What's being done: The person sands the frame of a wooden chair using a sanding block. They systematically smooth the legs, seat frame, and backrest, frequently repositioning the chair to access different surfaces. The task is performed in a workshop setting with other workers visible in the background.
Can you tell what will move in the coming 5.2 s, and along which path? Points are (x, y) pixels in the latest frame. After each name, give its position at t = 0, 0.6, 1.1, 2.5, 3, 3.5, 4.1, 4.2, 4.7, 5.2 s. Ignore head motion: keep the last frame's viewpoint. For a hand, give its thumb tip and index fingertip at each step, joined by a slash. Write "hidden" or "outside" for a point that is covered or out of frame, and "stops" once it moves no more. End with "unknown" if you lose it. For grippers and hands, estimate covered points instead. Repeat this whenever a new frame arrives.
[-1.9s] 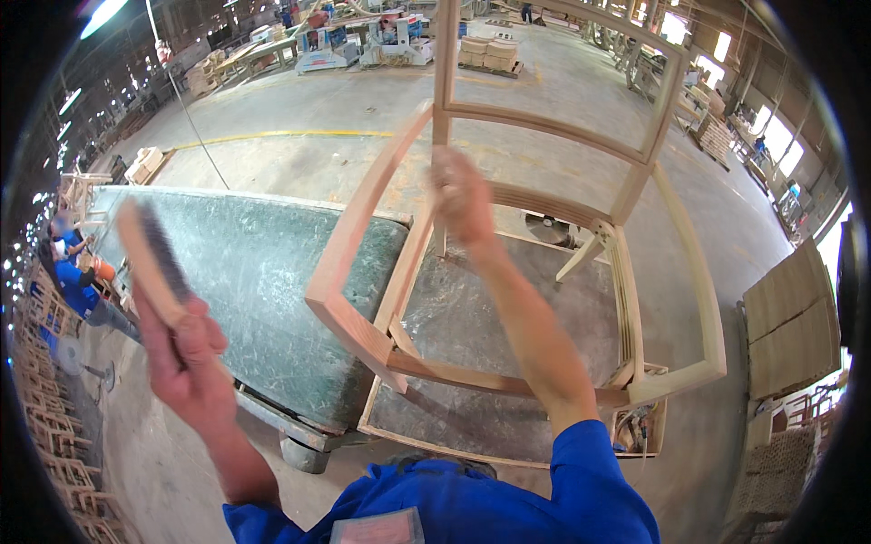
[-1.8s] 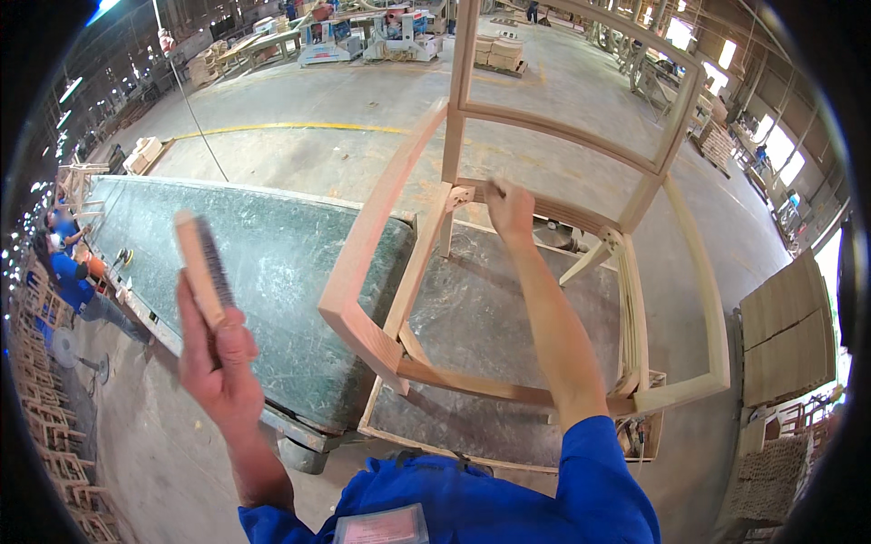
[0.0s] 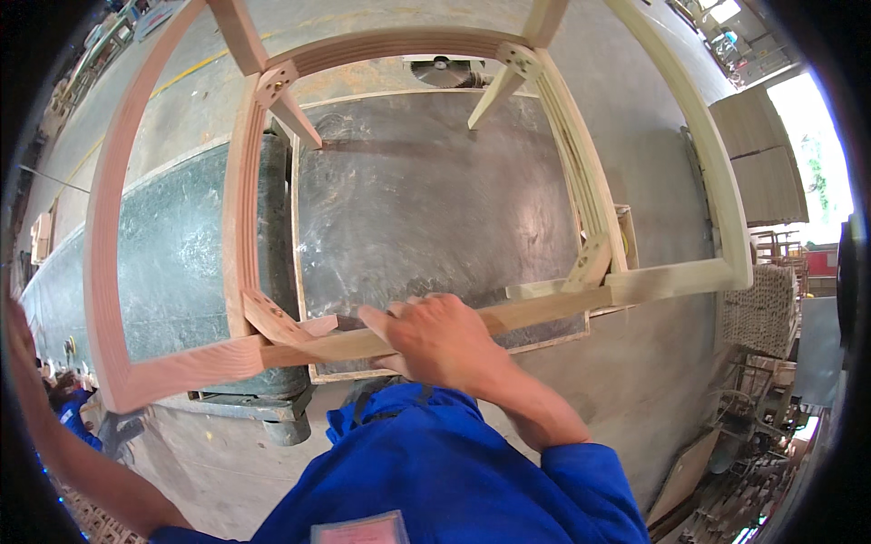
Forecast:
wooden-handled wire brush: hidden (112, 333) (125, 304) (125, 292) (150, 290) (161, 273) (147, 51) (149, 48) (177, 6) outside
wooden armchair frame: (415, 170) (420, 191) (429, 243) (356, 280) (347, 298) (347, 278) (352, 38) (348, 41) (331, 27) (332, 16)
right hand: (384, 361)/(376, 311) (375, 391)/(362, 334) (377, 380)/(359, 350) (389, 378)/(369, 358) (412, 368)/(368, 340) (424, 373)/(380, 348) (407, 367)/(390, 330) (416, 366)/(401, 336) (401, 363)/(390, 343) (407, 358)/(386, 344)

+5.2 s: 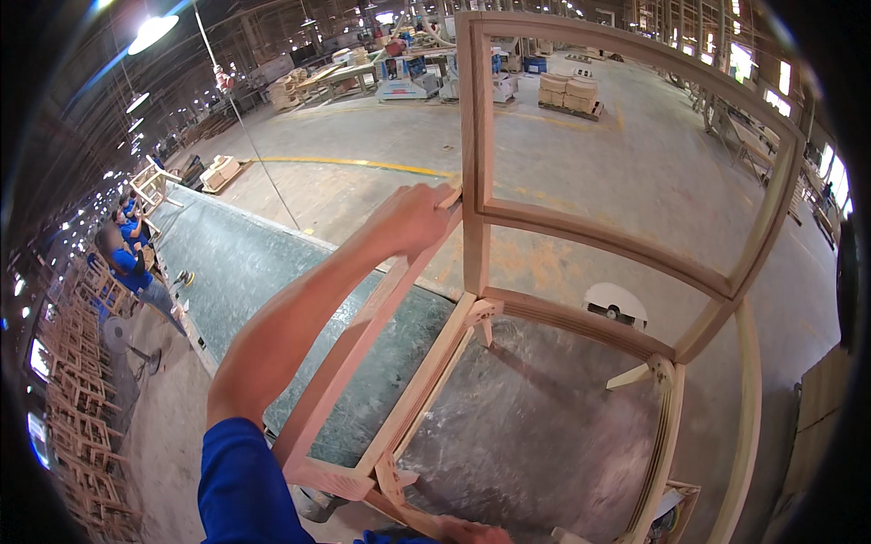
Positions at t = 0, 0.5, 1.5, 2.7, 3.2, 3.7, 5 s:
wooden-handled wire brush: (446, 200) (432, 219) (437, 207) (453, 158) (403, 262) (235, 382) (310, 403)
wooden armchair frame: (544, 347) (563, 349) (555, 359) (525, 350) (525, 360) (562, 375) (508, 420)
left hand: (438, 213)/(447, 207) (412, 243)/(425, 213) (427, 212)/(437, 187) (461, 163)/(459, 172) (379, 275)/(404, 237) (235, 409)/(222, 367) (301, 408)/(325, 393)
right hand: outside/(446, 531) outside/(441, 529) outside/(441, 534) (431, 536)/(450, 519) (445, 536)/(452, 497) (451, 231)/(454, 216) (402, 502)/(407, 452)

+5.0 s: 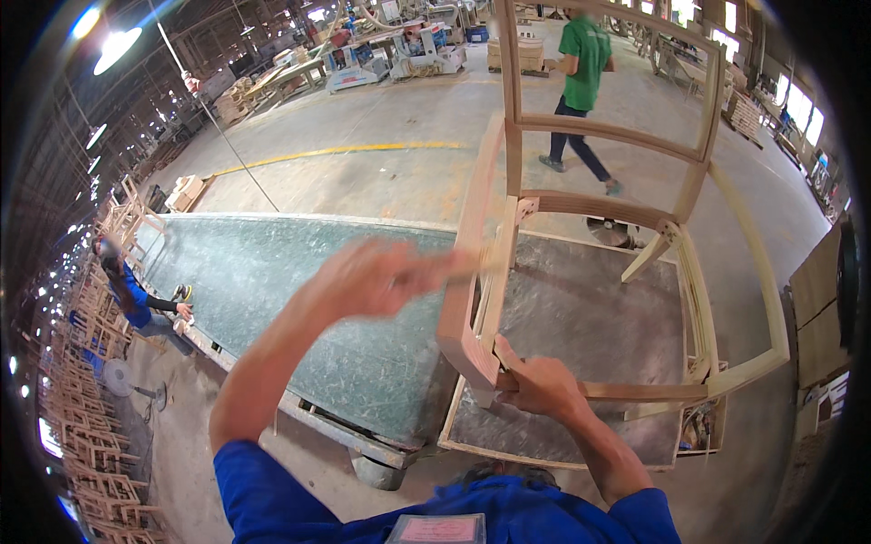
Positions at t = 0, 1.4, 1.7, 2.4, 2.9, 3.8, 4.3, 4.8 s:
wooden-handled wire brush: (442, 268) (470, 328) (479, 326) (486, 329) (473, 336) (449, 238) (481, 265) (467, 331)
wooden armchair frame: (592, 252) (581, 255) (553, 262) (528, 272) (527, 264) (546, 246) (553, 247) (522, 262)
left hand: (430, 280)/(460, 248) (456, 354)/(470, 316) (481, 348)/(481, 313) (480, 366)/(486, 327) (469, 356)/(475, 322) (462, 276)/(452, 239) (478, 287)/(473, 250) (464, 364)/(467, 329)
right hand: (508, 396)/(502, 337) (514, 393)/(513, 347) (519, 392)/(518, 364) (504, 394)/(500, 368) (505, 396)/(499, 367) (524, 402)/(519, 373) (529, 405)/(519, 371) (505, 387)/(504, 368)

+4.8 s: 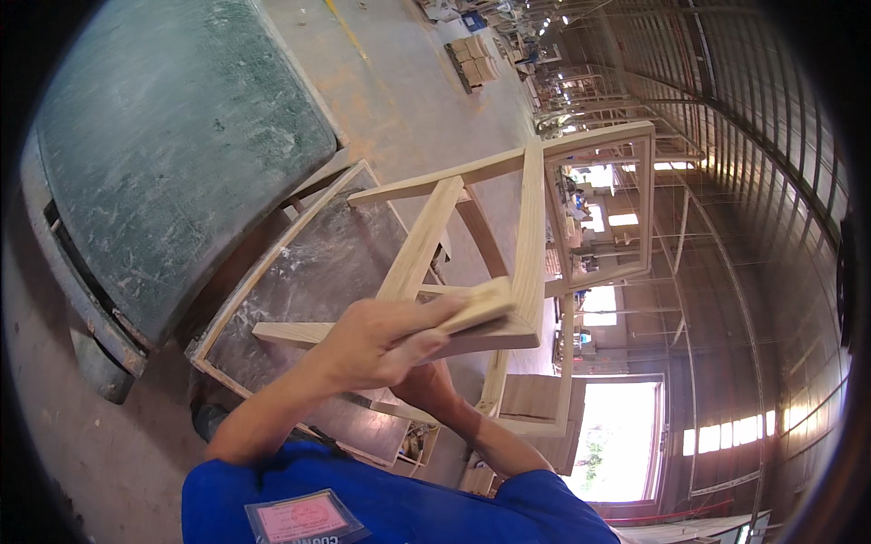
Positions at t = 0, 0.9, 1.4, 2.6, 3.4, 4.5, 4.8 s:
wooden-handled wire brush: (465, 310) (496, 307) (422, 330) (436, 343) (477, 299) (504, 310) (518, 224)
wooden armchair frame: (490, 265) (507, 302) (495, 294) (479, 292) (470, 291) (465, 290) (471, 296)
left hand: (435, 341)/(457, 304) (458, 335)/(490, 330) (417, 337)/(437, 331) (402, 380)/(450, 335) (440, 371)/(482, 306) (509, 336)/(500, 297) (521, 242)/(513, 220)
right hand: (381, 360)/(384, 337) (369, 362)/(385, 325) (358, 360)/(390, 303) (391, 385)/(406, 341) (397, 387)/(409, 353) (396, 393)/(405, 357) (413, 395)/(414, 366)

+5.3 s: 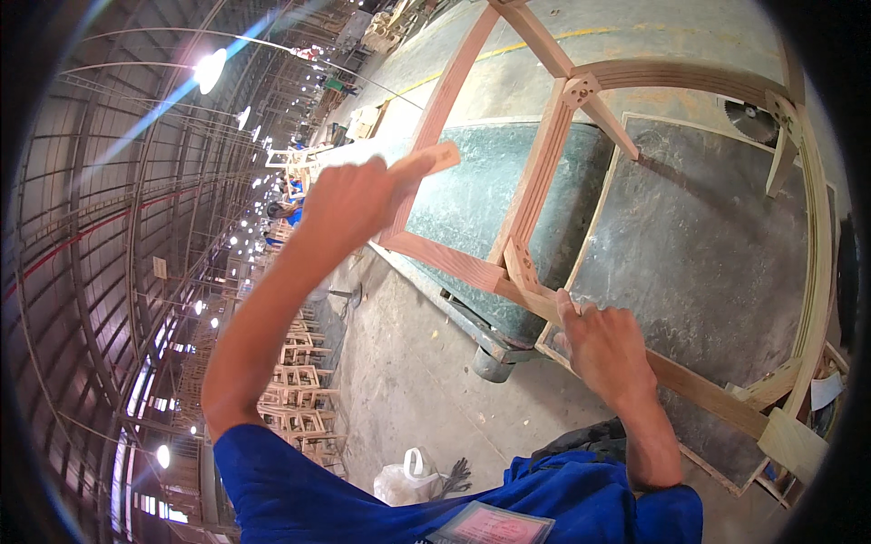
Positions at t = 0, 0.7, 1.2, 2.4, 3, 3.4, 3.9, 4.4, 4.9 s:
wooden-handled wire brush: (419, 165) (410, 222) (446, 263) hidden hidden hidden hidden hidden hidden
wooden armchair frame: (653, 177) (666, 178) (657, 178) (714, 194) (716, 190) (705, 181) (704, 170) (710, 176) (690, 169)
left hand: (395, 191)/(427, 161) (399, 261)/(416, 225) (412, 282)/(441, 248) (777, 501)/(813, 426) unknown

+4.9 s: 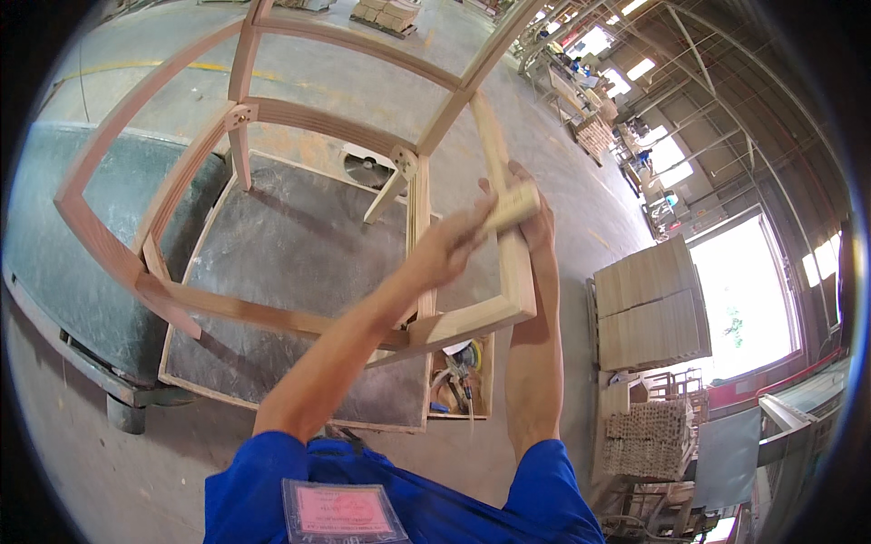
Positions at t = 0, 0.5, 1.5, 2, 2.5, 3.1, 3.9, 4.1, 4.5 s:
wooden-handled wire brush: (504, 214) (511, 287) (515, 276) (508, 231) (524, 286) (464, 291) (439, 323) (471, 291) (444, 303)
wooden armchair frame: (313, 184) (328, 176) (361, 164) (369, 160) (368, 166) (338, 189) (344, 191) (350, 192) (354, 192)
left hand: (479, 238)/(492, 193) (461, 288)/(514, 270) (476, 285)/(526, 266) (475, 232)/(511, 223) (483, 289)/(535, 286) (463, 306)/(460, 298) (436, 330)/(443, 328) (456, 301)/(475, 296) (436, 313)/(442, 307)
right hand: (512, 178)/(509, 164) (501, 164)/(478, 158) (483, 150)/(467, 151) (478, 151)/(467, 149) (494, 154)/(480, 157) (477, 140)/(463, 149) (475, 135)/(455, 138) stops

